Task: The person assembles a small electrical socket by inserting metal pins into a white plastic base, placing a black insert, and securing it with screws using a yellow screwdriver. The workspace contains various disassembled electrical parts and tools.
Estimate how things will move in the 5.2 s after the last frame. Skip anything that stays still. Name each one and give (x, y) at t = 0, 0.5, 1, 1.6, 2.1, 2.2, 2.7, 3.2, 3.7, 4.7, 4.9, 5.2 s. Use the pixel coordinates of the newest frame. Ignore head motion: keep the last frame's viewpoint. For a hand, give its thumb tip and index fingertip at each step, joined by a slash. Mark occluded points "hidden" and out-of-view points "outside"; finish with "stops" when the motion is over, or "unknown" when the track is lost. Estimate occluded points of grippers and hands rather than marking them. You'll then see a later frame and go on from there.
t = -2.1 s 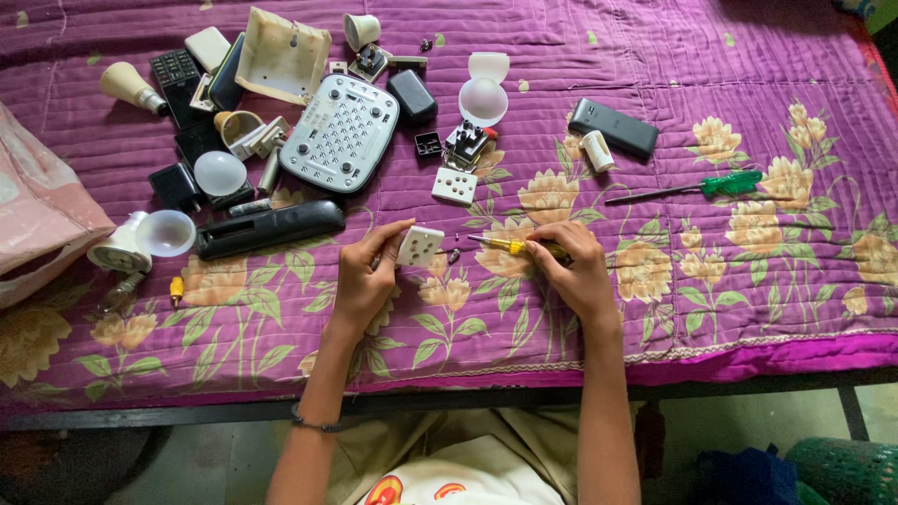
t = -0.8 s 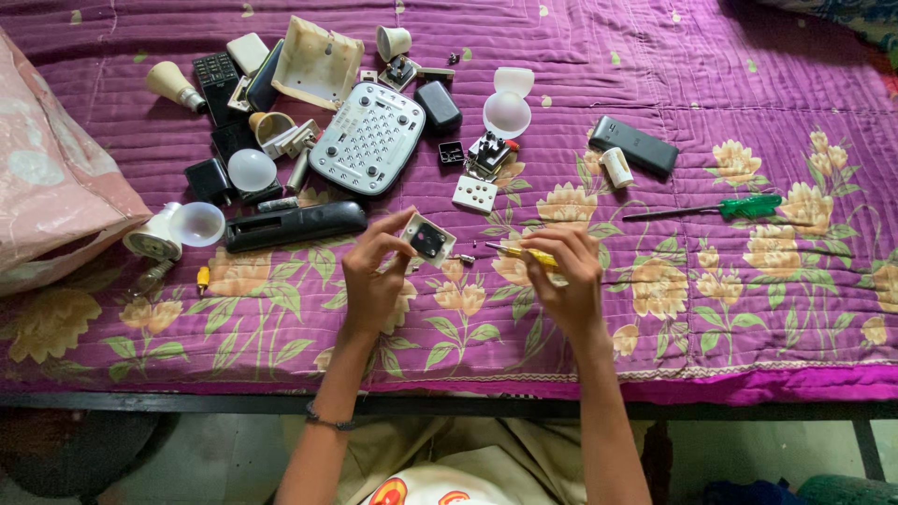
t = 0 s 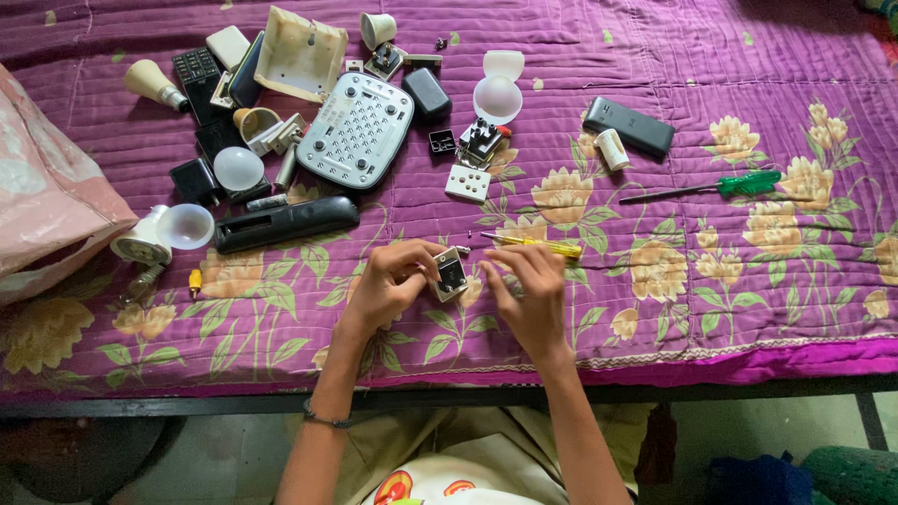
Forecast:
yellow screwdriver: (536, 245) (545, 246) (575, 253) (539, 291) (508, 283) (510, 278) (496, 280) (488, 284) (487, 282) (486, 277) (480, 275) (473, 273)
white plastic socket base: (449, 274) (461, 291) (480, 299) (477, 296) (474, 298) (476, 297) (475, 301) (478, 313) (473, 313) (463, 307) stops
black socket insert: (450, 274) (458, 291) (479, 298) (477, 296) (474, 296) (474, 297) (474, 298) (473, 312) (473, 310) (463, 304) stops
left hand: (418, 278)/(433, 276) (439, 290)/(449, 276) (476, 317)/(463, 286) (475, 319)/(464, 284) (475, 320)/(464, 284) (475, 319)/(464, 283) (474, 317)/(468, 278) (472, 296)/(476, 289) (472, 297)/(470, 287) (474, 300)/(484, 275) (469, 292)/(475, 279) (465, 279)/(458, 259)
right hand: (480, 265)/(488, 252) (537, 253)/(555, 246) (571, 256)/(584, 249) (539, 289)/(536, 285) (489, 283)/(502, 279) (483, 277)/(494, 274) (487, 298)/(480, 283) (485, 305)/(471, 265) (480, 297)/(448, 278) (486, 256)/(471, 224) (475, 262)/(461, 222) (444, 279)/(444, 243)

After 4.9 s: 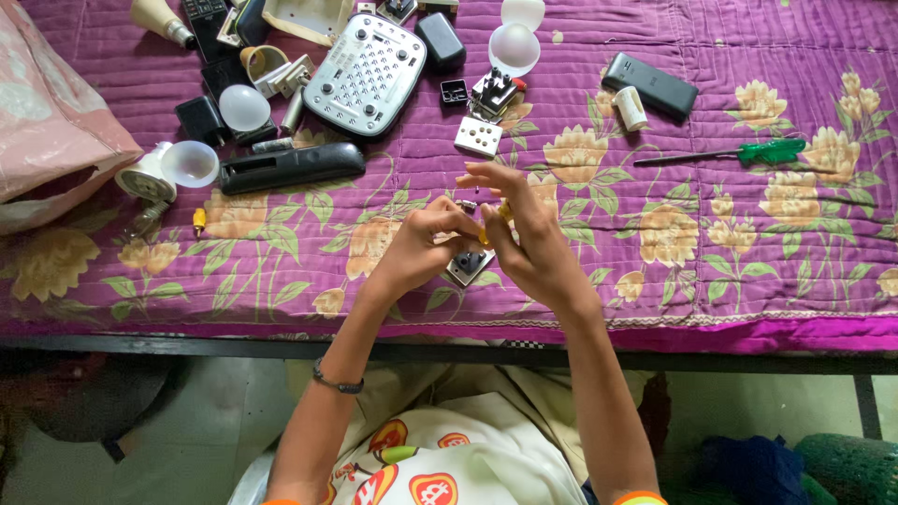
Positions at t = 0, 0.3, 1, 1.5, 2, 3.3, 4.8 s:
yellow screwdriver: (490, 229) (483, 225) (479, 238) (473, 214) (479, 213) (481, 226) (437, 195)
left hand: (476, 249)/(483, 236) (473, 234)/(467, 214) (482, 262)/(487, 234) (467, 237)/(463, 217) (472, 237)/(470, 220) (478, 246)/(480, 229) (461, 222)/(438, 201)
right hand: (486, 213)/(475, 170) (454, 227)/(456, 189) (485, 212)/(470, 195) (506, 223)/(502, 207) (531, 216)/(523, 207) (486, 250)/(513, 201) (484, 248)/(485, 236)

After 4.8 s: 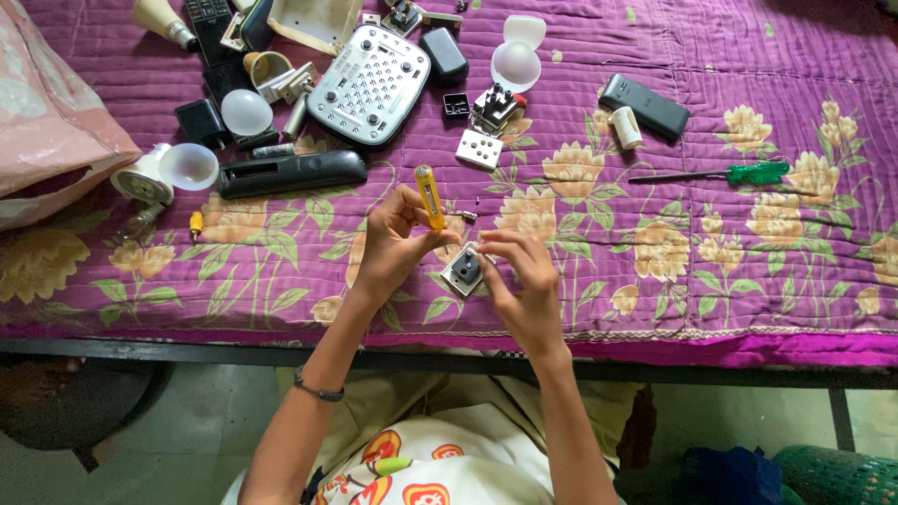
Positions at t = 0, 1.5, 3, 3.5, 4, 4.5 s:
tiny metal screw: hidden hidden hidden (536, 227) (549, 220) (553, 218)
left hand: (455, 235)/(433, 213) (453, 245)/(436, 229) stops
right hand: (477, 260)/(478, 249) (473, 262)/(481, 255) (470, 268)/(481, 260) (549, 225)/(548, 220) (554, 227)/(561, 214) (559, 222)/(557, 212)

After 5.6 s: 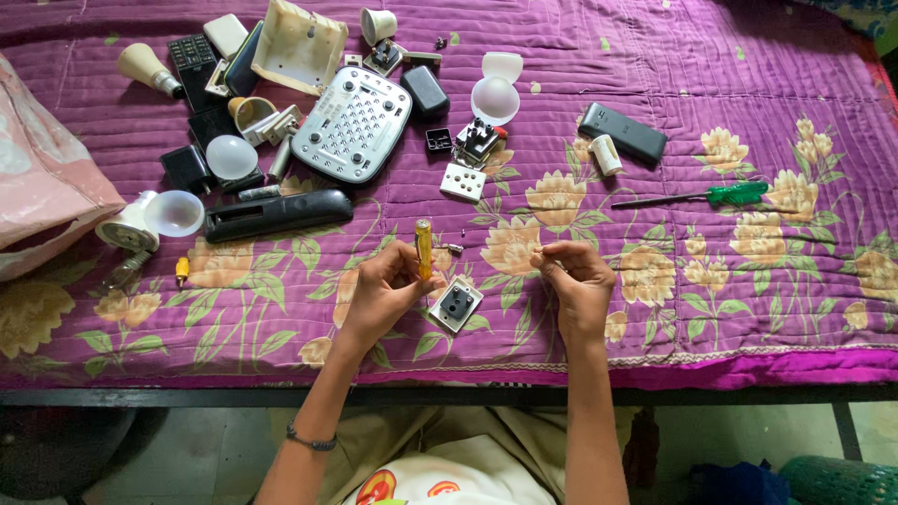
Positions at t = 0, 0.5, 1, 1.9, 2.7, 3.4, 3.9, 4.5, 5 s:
right hand: (539, 258)/(549, 248) (551, 261)/(563, 247) (548, 261)/(560, 250) (553, 259)/(561, 254) (561, 256)/(564, 252) (545, 263)/(554, 258) (549, 263)/(554, 256) stops

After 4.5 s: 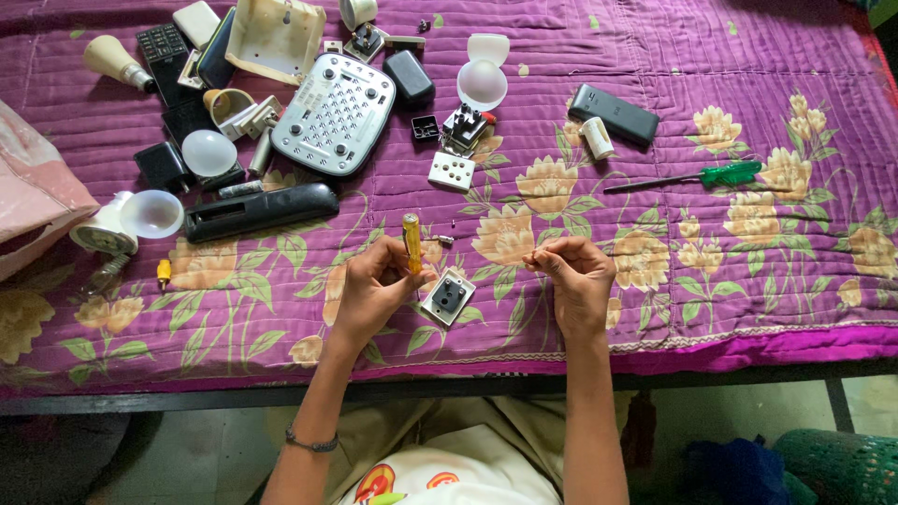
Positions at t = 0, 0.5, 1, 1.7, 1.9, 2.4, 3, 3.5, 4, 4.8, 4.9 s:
tiny metal screw: (530, 257) (533, 252) (534, 251) (528, 253) (526, 251) (527, 249) (510, 253) (508, 252) (510, 251) (523, 251) (521, 251)
left hand: (431, 275)/(417, 264) (432, 276)/(417, 265) (431, 276)/(417, 264) (434, 278)/(422, 264) (433, 276)/(424, 261) (434, 277)/(425, 264) (428, 266)/(418, 250) (414, 262)/(403, 246) stops
right hand: (544, 253)/(549, 248) (547, 247)/(553, 245) (547, 249)/(555, 247) (545, 248)/(549, 241) (542, 245)/(544, 241) (541, 243)/(547, 239) (521, 249)/(522, 244) (518, 253)/(522, 245) (520, 254)/(525, 246) (532, 252)/(537, 243) (530, 253)/(535, 242)

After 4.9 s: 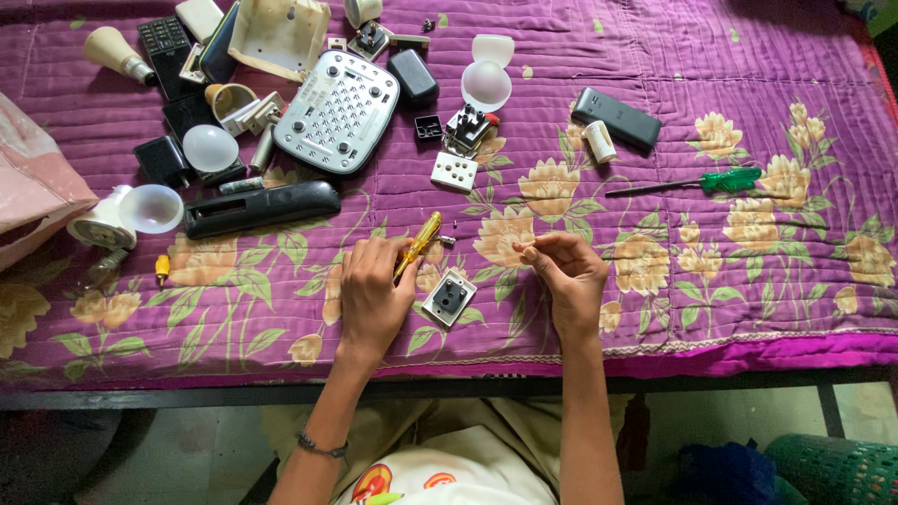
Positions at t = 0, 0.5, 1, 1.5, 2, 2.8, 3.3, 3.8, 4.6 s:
tiny metal screw: (522, 248) (525, 253) (519, 255) (508, 268) (506, 275) (504, 277) (505, 277) (502, 270) hidden
left hand: (415, 260)/(408, 244) (414, 260)/(407, 244) (417, 262)/(408, 245) (457, 267)/(456, 255) (499, 284)/(504, 269) (501, 293)/(504, 276) (497, 289)/(501, 273) (487, 283)/(493, 269) (466, 313)/(446, 259)
right hand: (531, 251)/(537, 240) (538, 251)/(541, 244) (534, 254)/(536, 249) (517, 264)/(526, 255) (506, 273)/(514, 265) (503, 276)/(514, 267) (505, 274)/(516, 267) (511, 267)/(521, 263) (518, 250)/(523, 237)

